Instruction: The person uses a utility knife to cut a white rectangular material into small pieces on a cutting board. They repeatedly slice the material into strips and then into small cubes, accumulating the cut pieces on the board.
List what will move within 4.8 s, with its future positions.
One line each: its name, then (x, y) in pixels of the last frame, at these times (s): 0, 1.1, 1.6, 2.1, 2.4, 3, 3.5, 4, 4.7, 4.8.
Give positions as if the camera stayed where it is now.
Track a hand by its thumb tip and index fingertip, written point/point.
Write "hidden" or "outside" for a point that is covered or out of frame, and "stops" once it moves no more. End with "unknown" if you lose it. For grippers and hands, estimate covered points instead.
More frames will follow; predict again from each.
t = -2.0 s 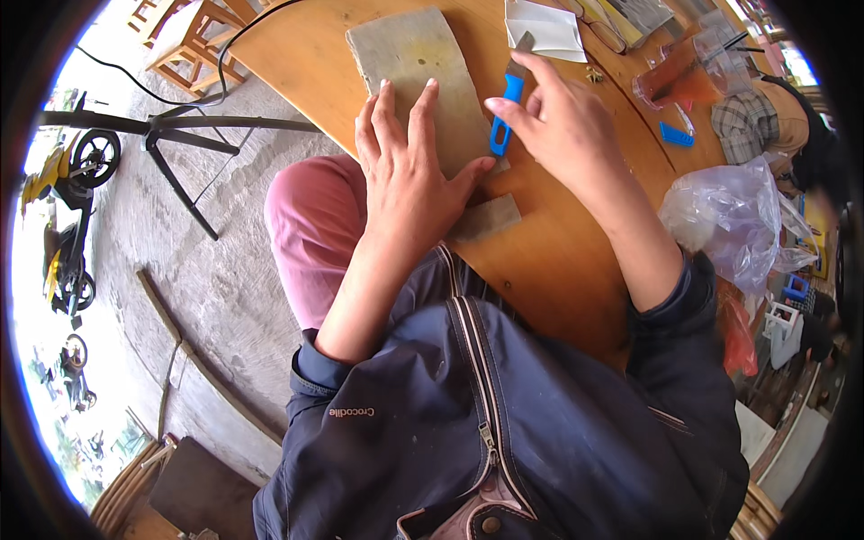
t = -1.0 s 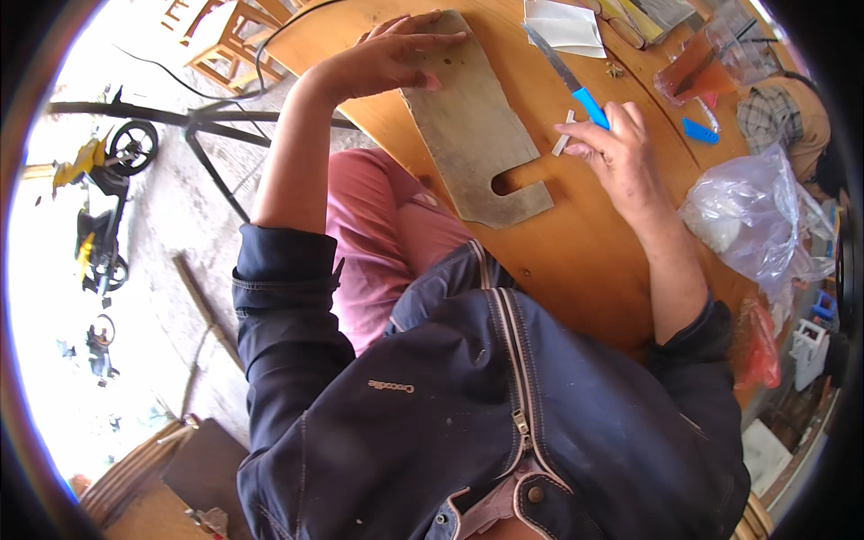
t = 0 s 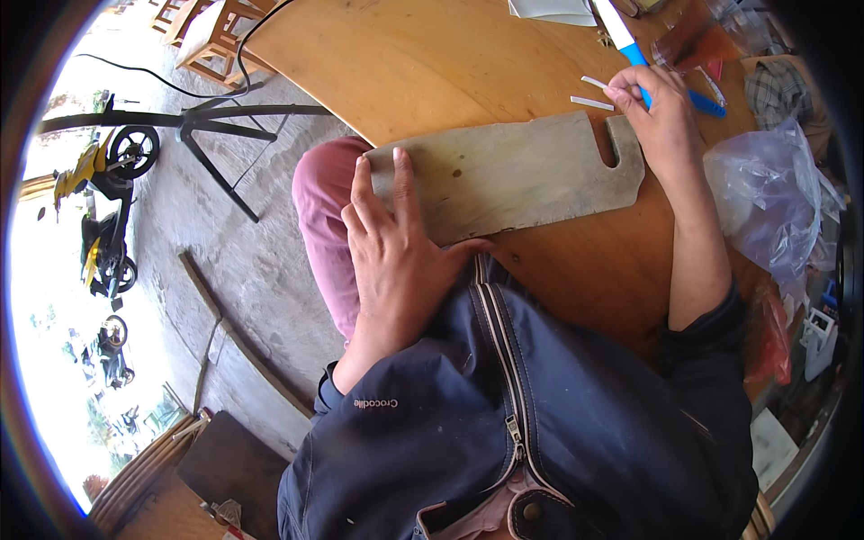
grey wooden cutting board: (502, 175) (511, 173) (511, 173) (511, 173) (511, 173) (511, 173) (522, 163) (507, 121) (385, 37) (374, 36)
blue-handled knife: (626, 46) (662, 127) (667, 120) (663, 116) (666, 118) (671, 122) (667, 118) (685, 122) (674, 119) (672, 117)
white strip: (598, 84) (538, 160) (538, 160) (538, 160) (538, 160) (538, 160) (538, 160) (481, 123) (474, 89) (472, 83)
left hand: (477, 245)/(400, 150) (663, 510)/(657, 512) (151, 396)/(146, 364) (353, 520)/(390, 475) outside/(562, 492) (509, 462)/(594, 344) (523, 232)/(523, 115) (478, 210)/(481, 105) (327, 59)/(397, 50) (305, 49)/(395, 44)
right hand: (608, 87)/(616, 86) (654, 167)/(641, 137) (662, 160)/(650, 128) (657, 158)/(645, 129) (662, 158)/(647, 130) (665, 164)/(653, 131) (660, 159)/(648, 130) (675, 163)/(665, 138) (668, 159)/(655, 135) (667, 158)/(654, 135)

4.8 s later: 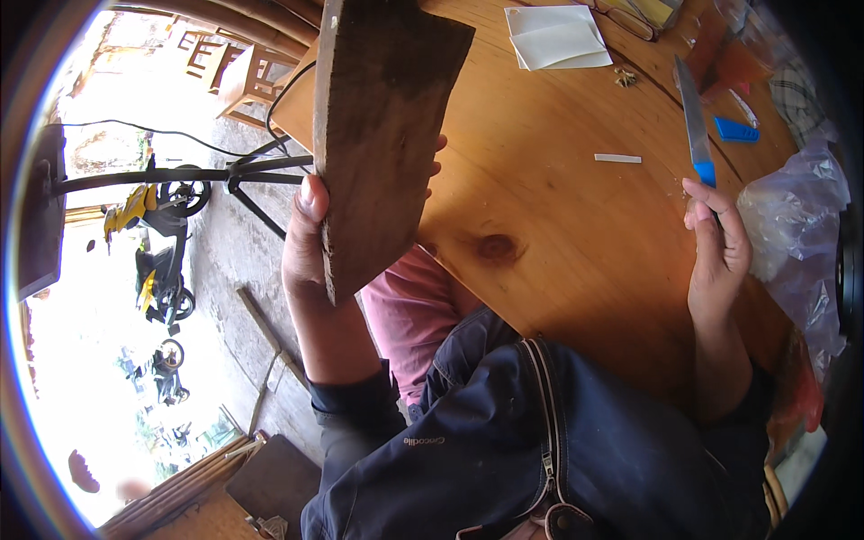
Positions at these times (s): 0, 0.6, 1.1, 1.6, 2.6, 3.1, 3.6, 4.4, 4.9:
grey wooden cutting board: (378, 128) (510, 116) (521, 141) (505, 168) (527, 244) (547, 222) (544, 217) (535, 225) (535, 225)
blue-handled knife: (702, 158) (699, 157) (703, 150) (695, 154) (640, 80) (674, 127) (674, 148) (680, 144) (682, 153)
white strip: (475, 181) (455, 152) (522, 153) (515, 171) (535, 250) (570, 219) (566, 219) (558, 219) (558, 219)
white strip: (617, 158) (617, 158) (617, 158) (617, 158) (611, 125) stops
left hand: (303, 181)/(405, 123) (494, 239)/(448, 129) (520, 213)/(513, 130) (529, 230)/(514, 148) (526, 303)/(540, 227) (576, 274)/(577, 194) (566, 277)/(586, 198) (526, 286)/(486, 186) (564, 260)/(544, 180)
right hand: (699, 206)/(684, 181) (696, 204)/(681, 174) (701, 197)/(689, 170) (693, 198)/(681, 166) (640, 128)/(638, 120) (674, 182)/(660, 163) (676, 191)/(659, 172) (679, 191)/(664, 170) (678, 204)/(661, 180)

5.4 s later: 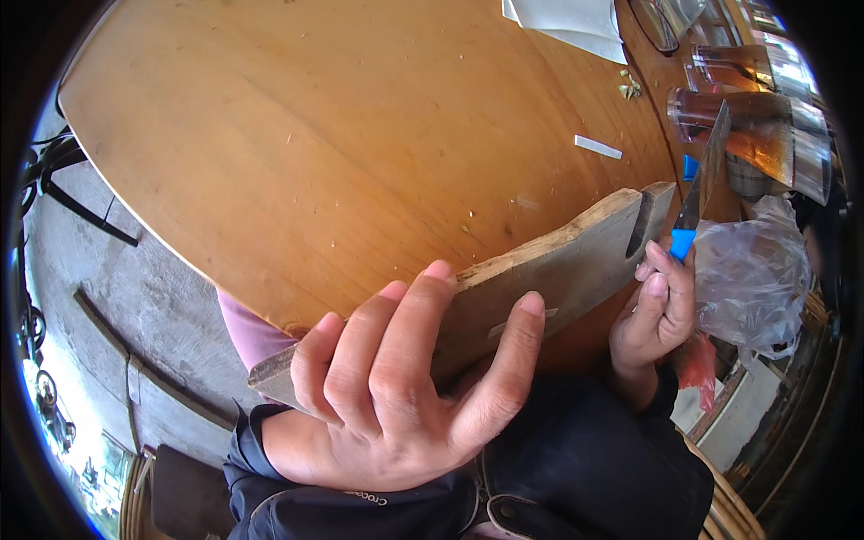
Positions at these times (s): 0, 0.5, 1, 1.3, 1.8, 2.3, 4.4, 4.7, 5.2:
grey wooden cutting board: (493, 304) (489, 285) (446, 262) stops
blue-handled knife: (686, 225) (675, 223) (676, 239) (686, 270) (581, 326) (585, 313) (572, 310) (563, 305) (568, 313)
white strip: (520, 321) (524, 300) (500, 297) (513, 306) (497, 308) (515, 291) stops
left hand: (503, 351)/(518, 303) (516, 344)/(491, 275) (479, 322)/(498, 293) (491, 318)/(491, 311) (487, 345)/(515, 301) (498, 343)/(504, 297) (500, 346)/(514, 300) (491, 342)/(500, 321) (497, 347)/(514, 304)
right hand: (646, 274)/(641, 243) (640, 267)/(637, 236) (665, 297)/(684, 232) (668, 323)/(680, 217) (585, 344)/(585, 302) (606, 328)/(583, 288) (606, 332)/(573, 297) (598, 351)/(564, 308) (602, 344)/(570, 304)

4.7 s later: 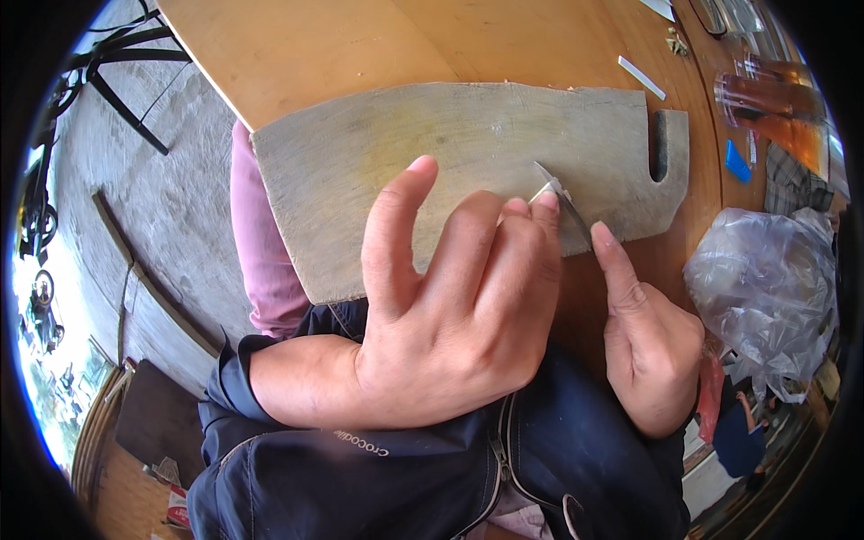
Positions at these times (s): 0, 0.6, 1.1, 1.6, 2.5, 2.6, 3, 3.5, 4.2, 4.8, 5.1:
blue-handled knife: (591, 238) (596, 248) (597, 247) (599, 246) (590, 251) (591, 250) (594, 251) (589, 244) (586, 247) stops
white strip: (543, 193) (543, 192) (543, 193) (543, 195) (535, 202) (536, 202) (536, 201) (532, 202) (532, 205) (522, 214) (521, 217)
left hand: (508, 249)/(523, 220) (511, 264)/(541, 201) (509, 266)/(534, 206) (510, 265)/(532, 213) (502, 274)/(529, 216) (503, 274)/(530, 218) (498, 284)/(527, 217) (494, 286)/(522, 220) (491, 295)/(515, 231) (488, 285)/(512, 236) (484, 284)/(503, 244)

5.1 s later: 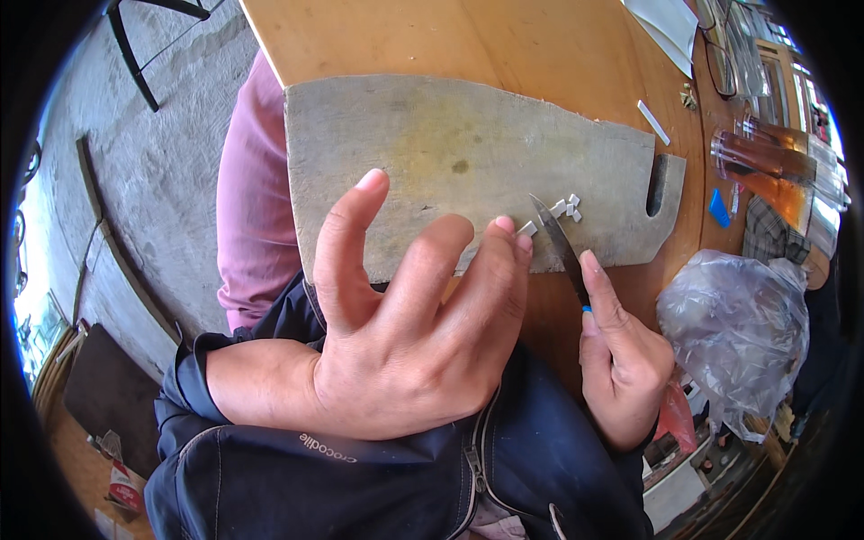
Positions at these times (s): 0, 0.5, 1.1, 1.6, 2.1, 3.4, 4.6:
grey wooden cutting board: (481, 175) (481, 175) (481, 175) (481, 175) (481, 175) (481, 175) (507, 201)
blue-handled knife: (576, 274) (564, 275) (569, 281) (567, 278) (562, 276) (710, 271) (652, 148)
white strip: (653, 121) (653, 121) (653, 121) (653, 121) (653, 121) (655, 131) (460, 338)
left hand: (479, 291)/(507, 253) (475, 299)/(508, 252) (463, 290)/(509, 242) (462, 295)/(504, 246) (460, 293)/(513, 239) (627, 94)/(628, 88) (407, 321)/(418, 307)
right hand: (587, 334)/(582, 253) (581, 337)/(573, 260) (589, 325)/(574, 266) (580, 334)/(575, 253) (577, 337)/(567, 257) (699, 299)/(725, 234) (650, 167)/(633, 154)

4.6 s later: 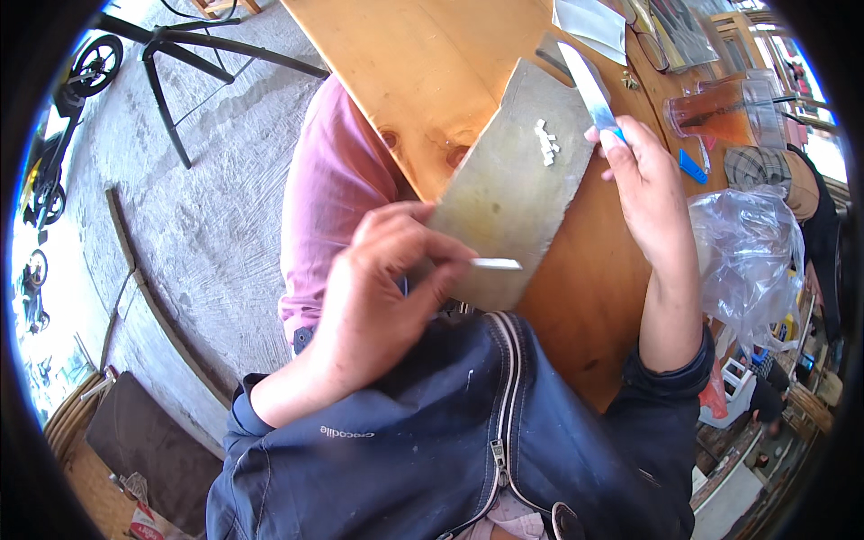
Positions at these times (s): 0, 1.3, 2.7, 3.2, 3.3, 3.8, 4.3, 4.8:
grey wooden cutting board: (510, 182) (516, 160) stops
blue-handled knife: (606, 124) (547, 68) (586, 222) (616, 225) (616, 221) (608, 196) (584, 218) (567, 210)
white strip: (493, 263) (630, 291) (514, 155) (530, 159) (532, 156) (540, 148) (532, 156) (532, 157)
left hand: (451, 274)/(459, 258) (602, 282)/(602, 279) (474, 187)/(477, 155) (505, 192)/(508, 171) (505, 188)/(509, 166) (515, 184)/(528, 158) (507, 212)/(535, 166) (514, 217)/(530, 171)
right hand: (607, 137)/(596, 135) (539, 89)/(527, 85) (590, 232)/(598, 221) (617, 231)/(623, 224) (618, 227)/(623, 218) (615, 211)/(611, 186) (591, 256)/(583, 190) (584, 260)/(567, 189)

